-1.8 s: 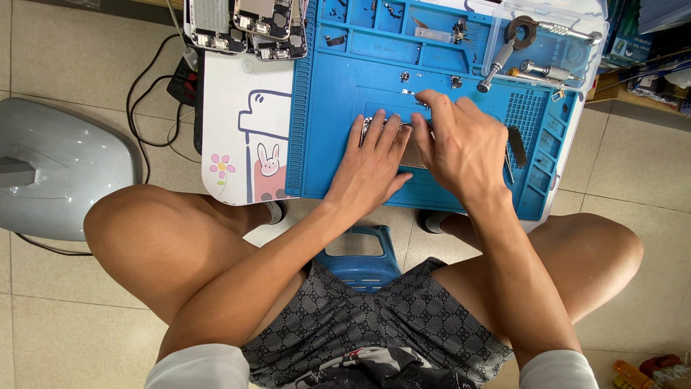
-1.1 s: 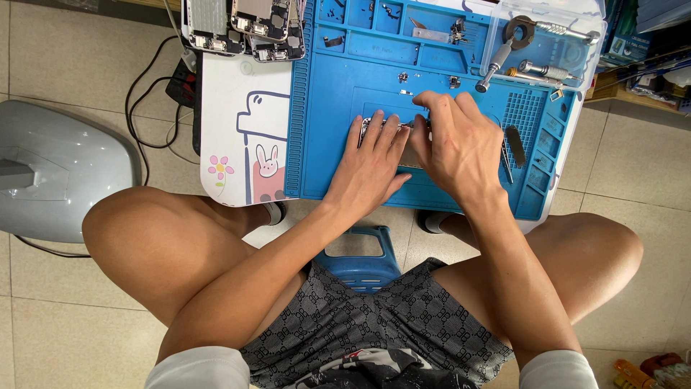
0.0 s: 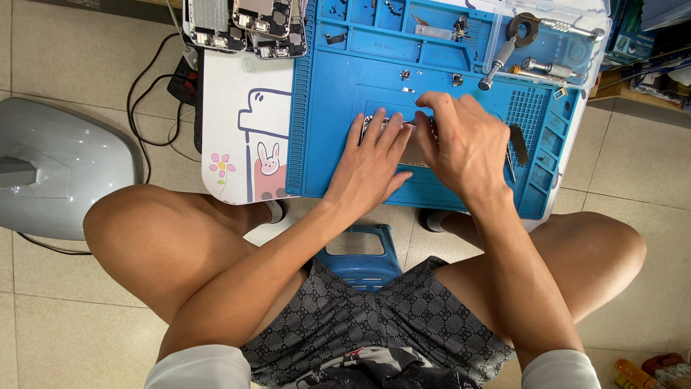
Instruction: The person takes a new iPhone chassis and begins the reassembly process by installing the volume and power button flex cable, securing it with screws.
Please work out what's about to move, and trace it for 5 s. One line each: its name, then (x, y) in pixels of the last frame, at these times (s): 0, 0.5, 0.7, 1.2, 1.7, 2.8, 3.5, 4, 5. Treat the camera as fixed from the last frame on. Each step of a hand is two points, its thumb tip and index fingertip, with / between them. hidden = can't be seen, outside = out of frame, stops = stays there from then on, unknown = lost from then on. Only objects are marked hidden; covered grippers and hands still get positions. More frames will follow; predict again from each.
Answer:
blue precision screwdriver: (432, 121) (431, 119) (432, 117) (438, 115) (466, 109) (477, 111) (488, 129) (573, 100) (539, 70)
open iPhone chassis: (403, 140) (403, 141) (404, 141) (405, 142) (406, 144) (408, 144) (412, 147) (416, 145) (411, 145)
left hand: (412, 173)/(407, 129) (411, 173)/(408, 128) (411, 173)/(409, 128) (411, 173)/(409, 127) (409, 171)/(410, 129) (424, 175)/(414, 118) (428, 134)/(431, 131) (427, 131)/(430, 133) (422, 162)/(418, 162)
right hand: (425, 112)/(424, 104) (422, 111)/(422, 102) (421, 114)/(422, 102) (426, 114)/(429, 100) (452, 107)/(461, 92) (459, 108)/(476, 94) (482, 121)/(494, 119) (574, 79)/(564, 86) (552, 71)/(568, 65)

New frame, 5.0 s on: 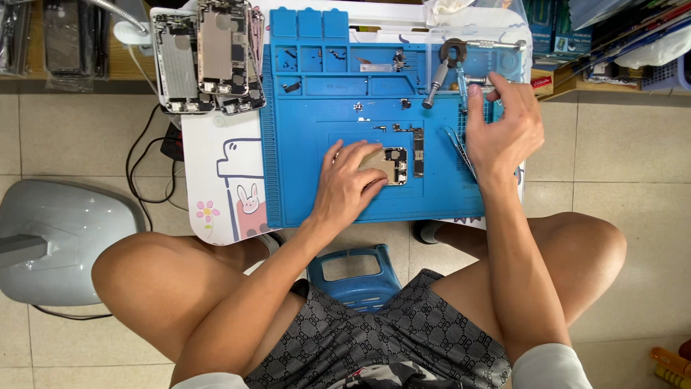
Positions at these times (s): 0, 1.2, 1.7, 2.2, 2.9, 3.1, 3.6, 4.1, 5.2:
curved metal tweezers: (462, 155) (457, 177) (461, 184) (449, 197) (441, 200) (448, 188) (471, 144) (467, 141) (406, 150)
left hand: (387, 180)/(383, 181) (390, 172)/(393, 174) (388, 177)/(390, 179) (387, 178)/(389, 180) (386, 175)/(388, 176) (387, 173)/(386, 167) (372, 174)/(370, 154) stops
right hand: (477, 85)/(489, 78) (468, 169)/(456, 158) (427, 179)/(424, 175) (413, 188)/(409, 187) (409, 187)/(405, 188) (418, 179)/(414, 177) (455, 137)/(453, 132) (451, 134)/(450, 130) (394, 144)/(392, 142)

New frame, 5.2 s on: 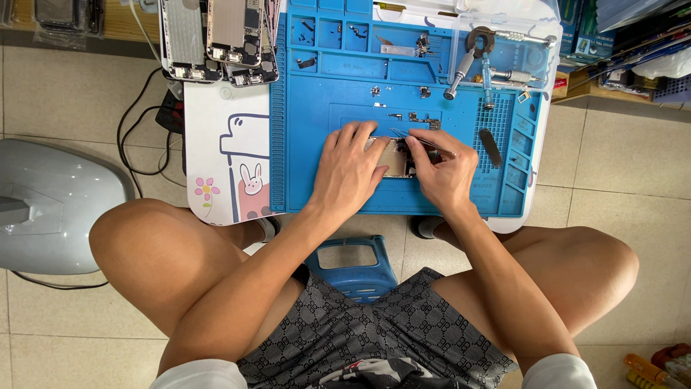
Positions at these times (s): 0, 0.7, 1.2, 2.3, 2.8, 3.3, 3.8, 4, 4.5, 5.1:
curved metal tweezers: (425, 142) (426, 140) (426, 140) (492, 137) (496, 139) (486, 148) (480, 147) (480, 148) (469, 151) (458, 144)
left hand: (382, 168)/(384, 143) (382, 168)/(385, 142) (383, 168)/(385, 143) (382, 168)/(385, 144) (382, 169)/(385, 143) (366, 181)/(366, 134) (359, 176)/(354, 132) (349, 176)/(346, 132) (340, 175)/(341, 133) (345, 174)/(341, 128)
right hand: (412, 134)/(410, 132) (413, 132)/(410, 130) (412, 134)/(408, 133) (475, 128)/(473, 124) (478, 128)/(477, 123) (472, 134)/(474, 121) (456, 147)/(473, 121) (454, 160)/(474, 124) (452, 166)/(473, 126) (460, 145)/(479, 120)

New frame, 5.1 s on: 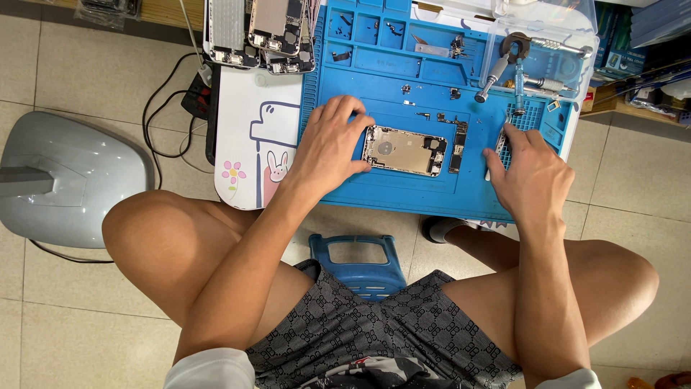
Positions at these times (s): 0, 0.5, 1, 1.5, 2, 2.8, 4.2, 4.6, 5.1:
blue precision screwdriver: (519, 89) (519, 89) (519, 87) (561, 95) (475, 145) (475, 137) (446, 137) stops
curved metal tweezers: (500, 144) (512, 121) stops
left hand: (369, 170)/(370, 124) (386, 177)/(387, 124) (392, 169)/(406, 142) (405, 172)/(417, 139) stops
right hand: (487, 150)/(507, 126) (524, 129)/(525, 133) (511, 106)/(527, 89) (567, 91)/(569, 90) (466, 132)/(478, 141) (455, 130)/(480, 130) (437, 129)/(436, 121) (445, 126)/(444, 114) (442, 124)/(438, 116)

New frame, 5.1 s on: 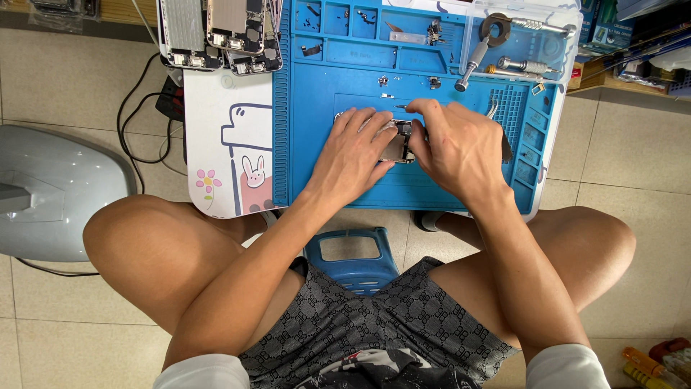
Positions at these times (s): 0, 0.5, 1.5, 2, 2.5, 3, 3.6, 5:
blue precision screwdriver: (424, 128) (431, 121) (428, 128) (422, 131) (425, 131) (424, 129) (455, 115) (424, 116)
right hand: (420, 118)/(416, 110) (419, 112)/(427, 105) (419, 131)/(420, 117) (407, 135)/(414, 118) (418, 132)/(419, 122) (416, 136)/(418, 123) (439, 111)/(447, 108) (410, 109)/(424, 107)

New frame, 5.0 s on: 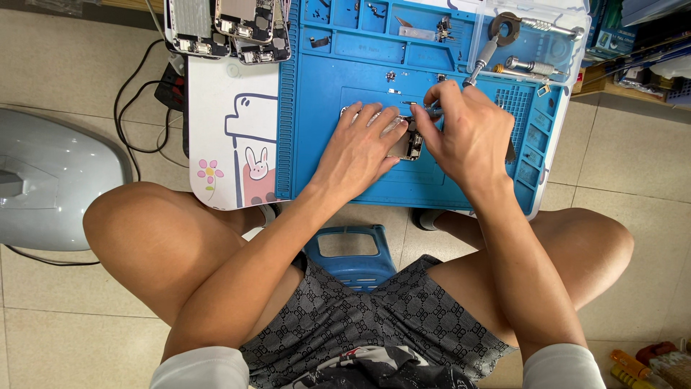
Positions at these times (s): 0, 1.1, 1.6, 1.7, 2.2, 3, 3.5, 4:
right hand: (418, 105)/(432, 103) (424, 104)/(420, 87) (423, 105)/(419, 86) (427, 103)/(428, 88) (425, 107)/(424, 94) (423, 114)/(424, 96) (419, 120)/(427, 94) (428, 116)/(433, 99)

